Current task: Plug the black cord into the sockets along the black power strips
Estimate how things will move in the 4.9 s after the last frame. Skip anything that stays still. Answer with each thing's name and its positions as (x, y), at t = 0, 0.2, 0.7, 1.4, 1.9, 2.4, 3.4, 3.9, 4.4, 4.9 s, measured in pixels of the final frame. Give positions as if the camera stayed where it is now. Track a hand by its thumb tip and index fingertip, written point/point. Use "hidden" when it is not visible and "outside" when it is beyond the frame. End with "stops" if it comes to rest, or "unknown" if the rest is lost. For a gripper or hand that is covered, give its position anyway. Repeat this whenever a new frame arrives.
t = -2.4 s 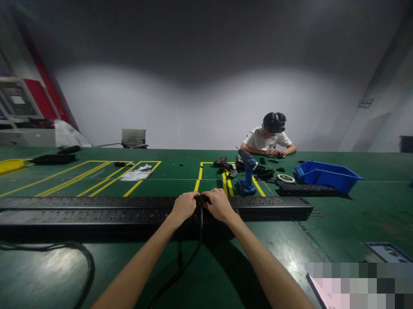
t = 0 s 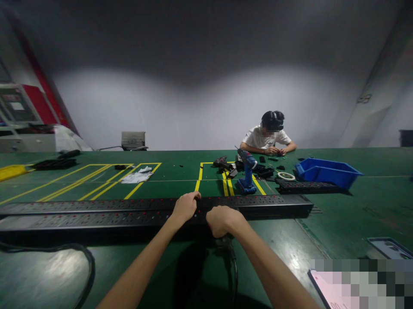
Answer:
left hand: (195, 199)/(201, 198) (195, 198)/(201, 198) (196, 197)/(200, 198) (197, 197)/(201, 198) (201, 196)/(201, 196) (198, 196)/(197, 196) (193, 196)/(193, 198) stops
right hand: (220, 233)/(216, 228) (213, 219)/(211, 214) (275, 183)/(274, 182) (298, 199)/(313, 200) (299, 198)/(306, 199) (300, 198)/(304, 201) (297, 201)/(298, 200) (271, 159)/(267, 163) (219, 176)/(217, 191) (244, 154)/(217, 147)

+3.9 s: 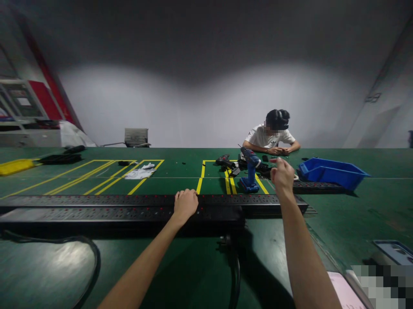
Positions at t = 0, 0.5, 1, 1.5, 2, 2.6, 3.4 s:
black power cord with plug: (228, 242) (228, 242) (228, 242) (228, 242) (228, 242) (226, 245) (204, 196)
right hand: (275, 158)/(271, 162) (223, 174)/(221, 189) (251, 152)/(223, 144) (275, 152)/(238, 136) (205, 249)/(205, 233) (228, 259)/(224, 245) (201, 198)/(203, 192)

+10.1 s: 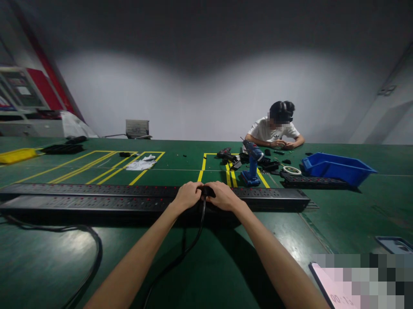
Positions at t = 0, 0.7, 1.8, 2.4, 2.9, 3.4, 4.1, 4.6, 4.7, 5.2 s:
black power cord with plug: (206, 191) (205, 190) (206, 189) (206, 191) (206, 189) (209, 193) (200, 235) stops
right hand: (206, 197)/(205, 187) (206, 189)/(203, 187) (205, 193)/(205, 185) (208, 196)/(205, 186) (209, 190)/(206, 183) (216, 194)/(207, 185) (207, 237)/(198, 232) (249, 176)/(249, 176) (264, 174)/(266, 174) (295, 196)/(306, 192)

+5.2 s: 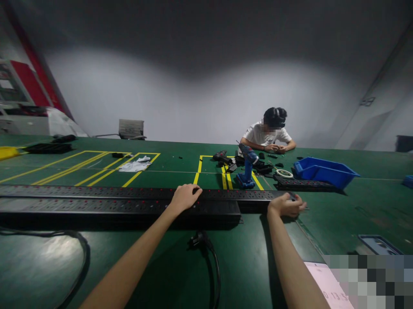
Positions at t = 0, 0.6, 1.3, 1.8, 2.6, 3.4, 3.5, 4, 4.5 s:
black power cord with plug: (197, 239) (197, 239) (197, 239) (197, 239) (197, 239) (201, 240) (200, 240) (202, 193) (198, 192)
left hand: (202, 189)/(200, 189) (200, 189)/(197, 190) (192, 188)/(188, 189) stops
right hand: (287, 198)/(297, 195) (288, 197)/(292, 197) (286, 197)/(289, 197) (283, 195)/(290, 194) (272, 176)/(270, 174) (198, 246)/(207, 240) (197, 249)/(207, 241) (199, 189)/(202, 188) (199, 186)/(201, 184)

